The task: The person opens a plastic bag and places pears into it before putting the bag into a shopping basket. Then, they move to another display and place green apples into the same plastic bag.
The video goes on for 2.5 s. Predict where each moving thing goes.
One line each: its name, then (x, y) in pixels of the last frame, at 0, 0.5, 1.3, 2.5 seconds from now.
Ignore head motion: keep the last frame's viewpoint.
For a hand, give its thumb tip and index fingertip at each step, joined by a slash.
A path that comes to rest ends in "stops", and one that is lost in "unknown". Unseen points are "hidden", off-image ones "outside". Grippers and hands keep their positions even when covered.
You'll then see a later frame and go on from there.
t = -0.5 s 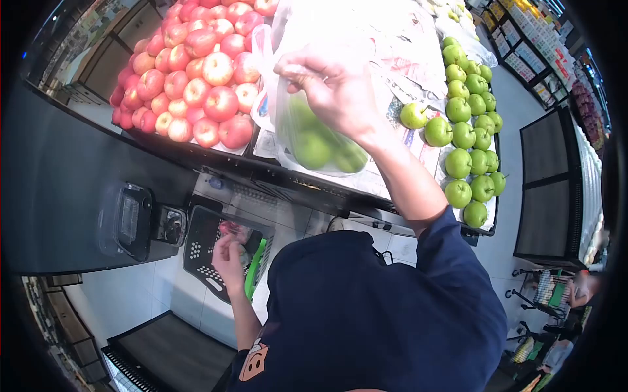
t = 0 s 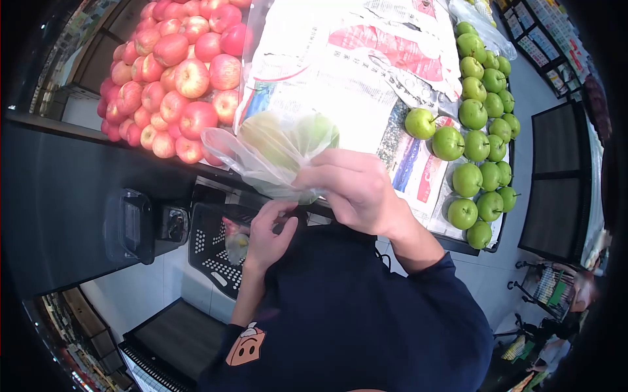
clear plastic bag of green apples: (282, 152) (269, 127) (263, 133) (291, 149)
left hand: (295, 219)/(295, 205) (242, 180)/(245, 161) (230, 137)/(225, 140) (257, 134)/(267, 119)
right hand: (329, 184)/(303, 182) (303, 191)/(291, 174) (294, 150)/(289, 146) (314, 128)/(315, 123)

